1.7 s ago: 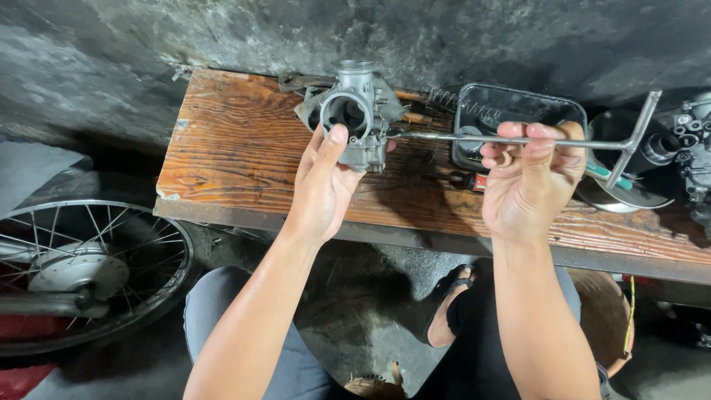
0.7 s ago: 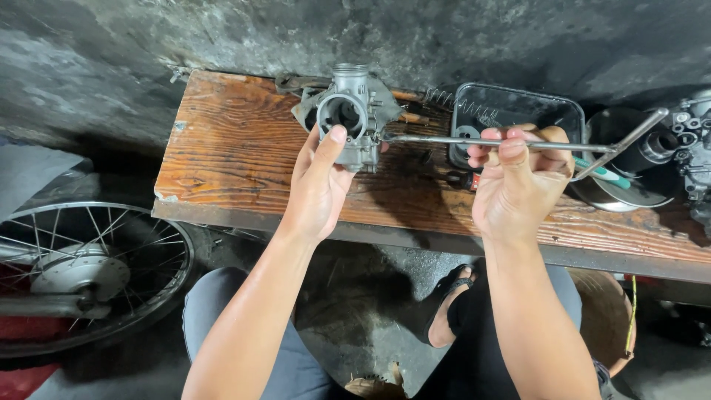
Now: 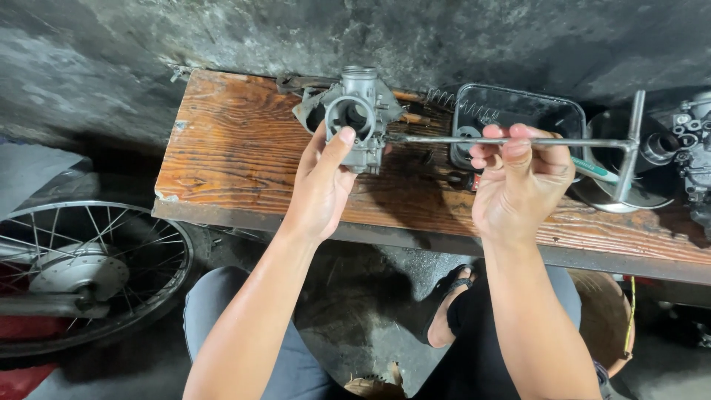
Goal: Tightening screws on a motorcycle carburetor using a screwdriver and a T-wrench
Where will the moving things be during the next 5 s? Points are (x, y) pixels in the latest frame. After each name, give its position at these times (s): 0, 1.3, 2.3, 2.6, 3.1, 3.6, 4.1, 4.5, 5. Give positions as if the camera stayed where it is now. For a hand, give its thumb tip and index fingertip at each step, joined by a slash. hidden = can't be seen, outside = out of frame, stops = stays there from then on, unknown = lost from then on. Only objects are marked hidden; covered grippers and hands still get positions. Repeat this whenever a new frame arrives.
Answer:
left hand: (344, 138)/(350, 108) (337, 121)/(365, 112) (340, 125)/(363, 107) (347, 131)/(360, 106) (351, 135)/(358, 106) (352, 135)/(360, 105) (354, 138)/(358, 104) (354, 135)/(356, 102) (352, 130)/(365, 112)
right hand: (525, 139)/(519, 132) (514, 126)/(514, 124) (513, 126)/(515, 126) (514, 131)/(516, 127) (514, 135)/(519, 133) (510, 133)/(519, 137) (512, 130)/(522, 139) (510, 127)/(522, 138) (517, 133)/(549, 132)

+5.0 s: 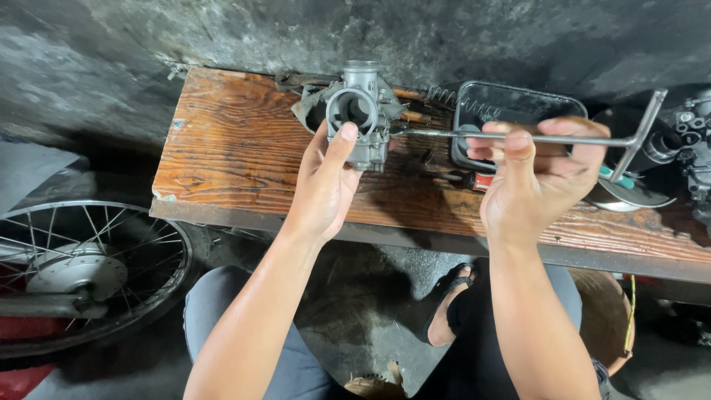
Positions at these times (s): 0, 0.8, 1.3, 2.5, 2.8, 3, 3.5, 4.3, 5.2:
grey metal carburetor: (359, 116) (355, 118) (339, 113) (350, 120) (352, 120) (354, 121) (358, 123) (360, 120) (363, 124)
steel T-wrench: (533, 138) (532, 156) (512, 147) (480, 194) (484, 196) (485, 196) (483, 198) (495, 188) (481, 188)
left hand: (350, 128)/(363, 109) (341, 120)/(375, 112) (327, 120)/(353, 107) (338, 141)/(349, 111) (343, 140)/(351, 112) (343, 140)/(352, 112) (353, 157)/(341, 94) (345, 135)/(361, 111) (353, 130)/(371, 117)
right hand: (519, 130)/(551, 129) (552, 164)/(509, 155) (641, 155)/(539, 141) (503, 205)/(486, 190) (507, 208)/(492, 193) (507, 208)/(491, 190) (507, 210)/(494, 198) (509, 202)/(508, 186) (495, 198)/(494, 187)

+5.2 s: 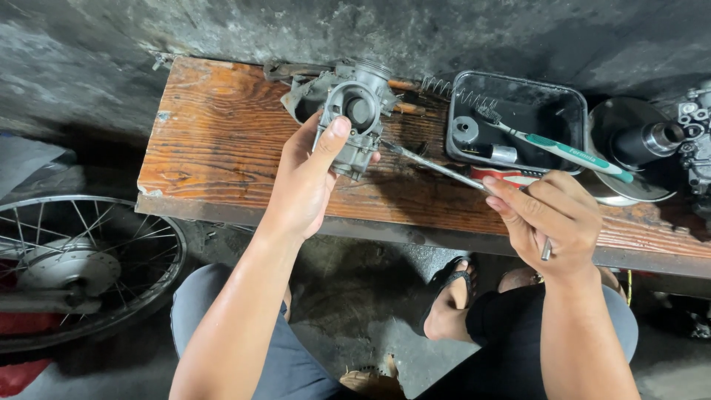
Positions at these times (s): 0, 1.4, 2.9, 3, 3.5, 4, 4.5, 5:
steel T-wrench: (478, 184) (476, 185) (462, 188) (462, 188) (461, 188) (459, 192) stops
left hand: (344, 123)/(364, 110) (329, 112)/(354, 112) (339, 113)/(354, 125) (338, 111)/(355, 124) (338, 113)/(352, 126) (342, 119)/(350, 117) (343, 119)/(343, 133) (343, 123)/(343, 103)
right hand: (492, 194)/(491, 184) (496, 197)/(490, 186) (485, 194)/(479, 188) (485, 194)/(479, 191) (484, 194)/(476, 193) (474, 206)/(472, 192) (482, 193)/(475, 195) (476, 204)/(474, 193)

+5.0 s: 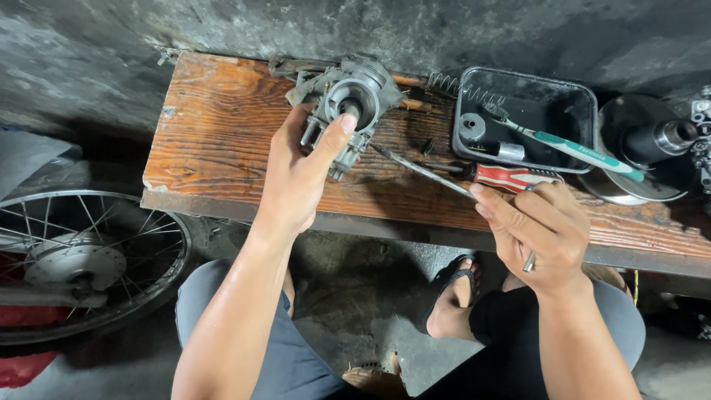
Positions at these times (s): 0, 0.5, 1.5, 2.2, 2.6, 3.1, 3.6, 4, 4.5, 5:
steel T-wrench: (464, 191) (467, 192) (478, 193) (482, 200) (479, 192) (477, 183) (476, 185) (476, 189) (469, 193) (463, 195)
left hand: (348, 119)/(348, 99) (340, 120)/(345, 99) (334, 135)/(329, 78) (351, 168)/(337, 92) (344, 160)/(331, 81) (339, 125)/(338, 97) (341, 121)/(341, 99) (349, 127)/(342, 107) (346, 131)/(337, 111) (344, 128)/(333, 107)
right hand: (482, 202)/(480, 191) (482, 208)/(480, 189) (503, 208)/(487, 190) (512, 212)/(492, 200) (504, 205)/(477, 204) (501, 193)/(493, 182) (497, 192)/(490, 183) (499, 194)/(488, 187) (486, 208)/(480, 187) (488, 207)/(468, 192)

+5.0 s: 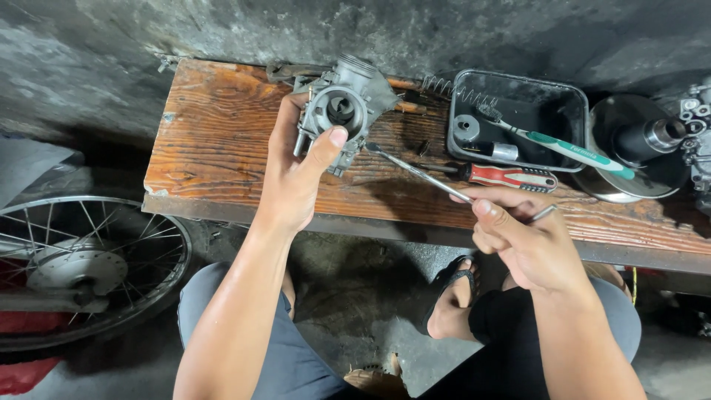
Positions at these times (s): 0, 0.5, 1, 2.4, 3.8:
steel T-wrench: (458, 194) (454, 196) (465, 181) (445, 194) (473, 199)
left hand: (339, 131)/(329, 110) (347, 134)/(317, 104) (324, 104)/(340, 102) (338, 112)/(320, 97) (323, 136)/(323, 83)
right hand: (482, 206)/(463, 191) (478, 207)/(445, 199) (488, 199)/(479, 179) (469, 193)/(452, 199) (490, 213)/(477, 192)

